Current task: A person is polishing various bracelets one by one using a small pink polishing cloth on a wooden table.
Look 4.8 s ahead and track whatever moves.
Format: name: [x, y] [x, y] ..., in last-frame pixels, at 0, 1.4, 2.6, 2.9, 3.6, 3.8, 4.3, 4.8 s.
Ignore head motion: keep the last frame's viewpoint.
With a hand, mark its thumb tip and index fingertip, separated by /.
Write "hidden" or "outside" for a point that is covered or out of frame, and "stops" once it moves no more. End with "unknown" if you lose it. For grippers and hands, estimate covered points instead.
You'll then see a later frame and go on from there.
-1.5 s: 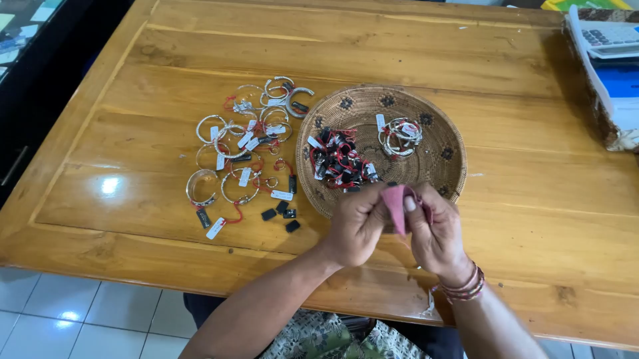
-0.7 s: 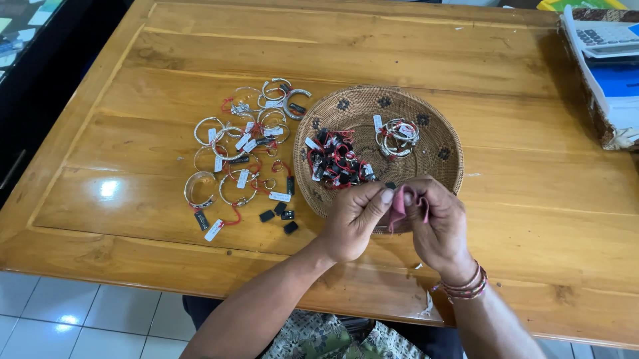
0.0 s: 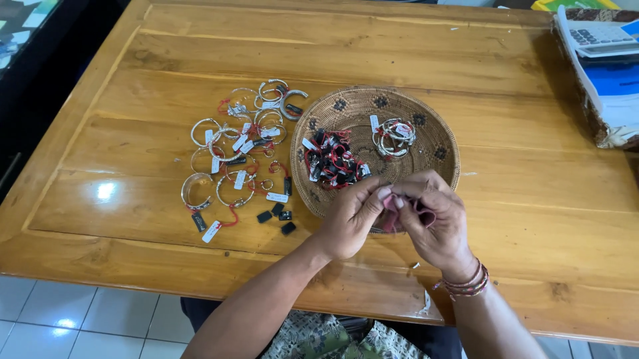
pink polishing cloth: [397, 210] [409, 235] [400, 218] [393, 221] [401, 223] [395, 219] [392, 222] [398, 224]
left hand: [391, 189]/[397, 217] [395, 204]/[395, 195] [391, 206]/[389, 200] [399, 214]/[394, 212] [386, 201]/[389, 188] [387, 200]/[388, 195] [389, 199]/[389, 193] [388, 202]/[389, 200]
right hand: [394, 198]/[387, 195] [403, 206]/[388, 198] [397, 209]/[385, 205] stops

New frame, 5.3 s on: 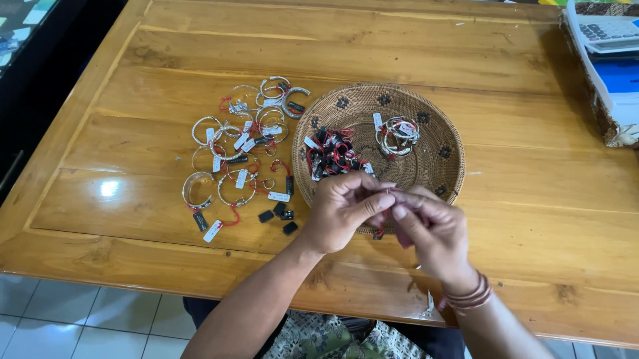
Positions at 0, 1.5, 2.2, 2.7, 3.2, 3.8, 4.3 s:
pink polishing cloth: [402, 226] [404, 180] [407, 189] [402, 196] stops

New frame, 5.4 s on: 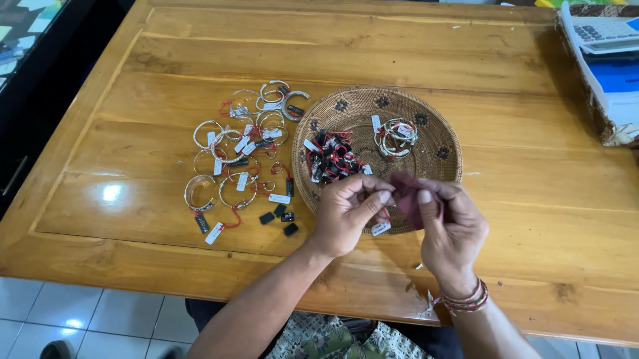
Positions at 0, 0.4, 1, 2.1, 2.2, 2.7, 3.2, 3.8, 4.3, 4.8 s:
pink polishing cloth: [407, 197] [406, 213] [407, 201] [396, 206] [404, 194] [402, 207] [398, 207] [401, 207] [403, 204] [407, 211]
silver ring with red string and tags: [386, 198] [389, 197] [399, 191] hidden hidden hidden hidden hidden hidden hidden
left hand: [388, 195]/[393, 191] [384, 190]/[389, 184] [394, 198]/[385, 187] [398, 198]/[399, 193] [405, 193]/[401, 184] [390, 197]/[380, 204] [385, 199]/[399, 211] [396, 205]/[397, 210] [405, 208]/[396, 208] [402, 208]/[397, 209]
right hand: [421, 191]/[421, 183] [391, 215]/[389, 193] [406, 192]/[396, 185] [407, 196]/[407, 186] [415, 185]/[416, 182] [410, 196]/[408, 192] [407, 202]/[407, 196] [406, 203]/[409, 198] [411, 205]/[413, 199] [415, 205]/[413, 200]

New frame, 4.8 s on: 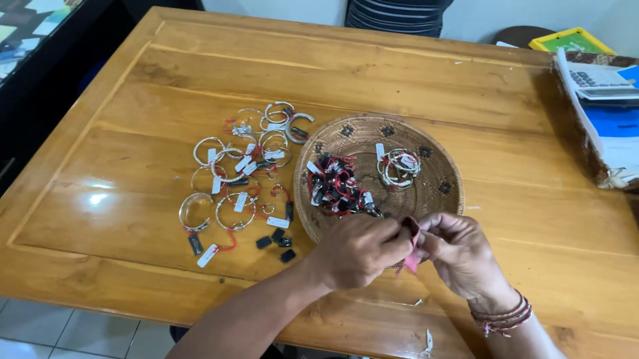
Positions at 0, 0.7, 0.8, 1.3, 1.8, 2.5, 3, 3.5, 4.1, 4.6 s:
pink polishing cloth: [410, 245] [406, 243] [401, 242] [403, 244] [407, 247] [405, 242] [414, 217] [461, 194] [442, 199] [445, 202]
silver ring with red string and tags: hidden hidden hidden hidden hidden hidden [386, 191] [329, 179] [267, 182] hidden
left hand: [406, 244]/[400, 243] [401, 238]/[407, 238] [405, 238]/[403, 249] [396, 239]/[400, 243] [393, 241]/[396, 247] [392, 237]/[393, 250] [387, 194]/[391, 194] [324, 183]/[329, 184] [269, 196]/[269, 189] [379, 210]/[373, 209]
right hand: [418, 239]/[416, 233] [413, 238]/[413, 231] [408, 242]/[411, 240] [409, 237]/[412, 233] [413, 241]/[413, 234] [415, 236]/[420, 229] [425, 223]/[426, 221] [481, 190]/[474, 185] [439, 194]/[437, 183] [442, 199]/[431, 190]

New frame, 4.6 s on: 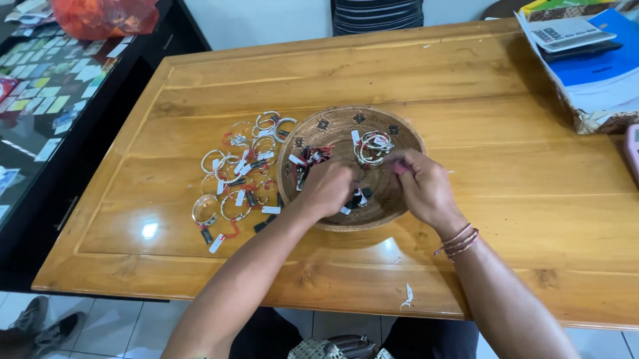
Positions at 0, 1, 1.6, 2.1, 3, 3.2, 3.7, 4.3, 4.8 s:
pink polishing cloth: [399, 168] [396, 209] [325, 269] [339, 244] [370, 174] [363, 175] [370, 194] [369, 192] [366, 196]
silver ring with red string and white tag: hidden [337, 172] [261, 163] [304, 161] [335, 153] [350, 161] [359, 180] [364, 186] hidden
small black tag: hidden [316, 216] [286, 271] [270, 248] [270, 248] [270, 248] hidden hidden hidden
round woven basket: [352, 168] [352, 168] [352, 168] [356, 156] [353, 151] stops
left hand: [352, 187]/[348, 188] [336, 175]/[326, 182] [256, 158]/[265, 165] [304, 162]/[306, 165] [338, 162]/[338, 157] [350, 169]/[349, 165] [362, 185]/[363, 188] [363, 188]/[360, 197] [367, 192]/[362, 199]
right hand: [397, 166]/[385, 159] [371, 200]/[374, 187] [331, 271]/[323, 259] [337, 242]/[337, 231] [377, 174]/[365, 151] [372, 173]/[369, 166] [369, 174]/[365, 181] [370, 175]/[363, 179] [364, 187]/[363, 186]

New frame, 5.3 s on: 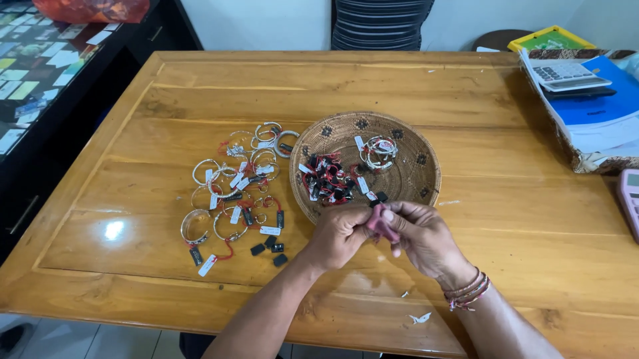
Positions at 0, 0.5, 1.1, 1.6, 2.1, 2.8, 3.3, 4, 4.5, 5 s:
pink polishing cloth: [382, 223] [374, 212] [371, 214] [376, 209] [374, 208] [380, 215] [379, 220] [388, 214] [374, 224] [372, 225]
left hand: [387, 223]/[375, 237] [374, 219]/[365, 230] [370, 213]/[367, 228] [378, 220]/[374, 226] [380, 213]/[377, 227] [382, 222]/[378, 232] [379, 221]/[374, 233] [384, 226]/[387, 229] [368, 209]/[371, 207] [367, 203]/[370, 201]
right hand: [385, 211]/[379, 214] [379, 198]/[372, 202] [381, 210]/[377, 209] [383, 206]/[384, 208] [386, 204]/[382, 207] [389, 203]/[386, 210] [388, 206]/[388, 209] [393, 198]/[389, 203] [388, 214]/[381, 200] [383, 212]/[381, 214]

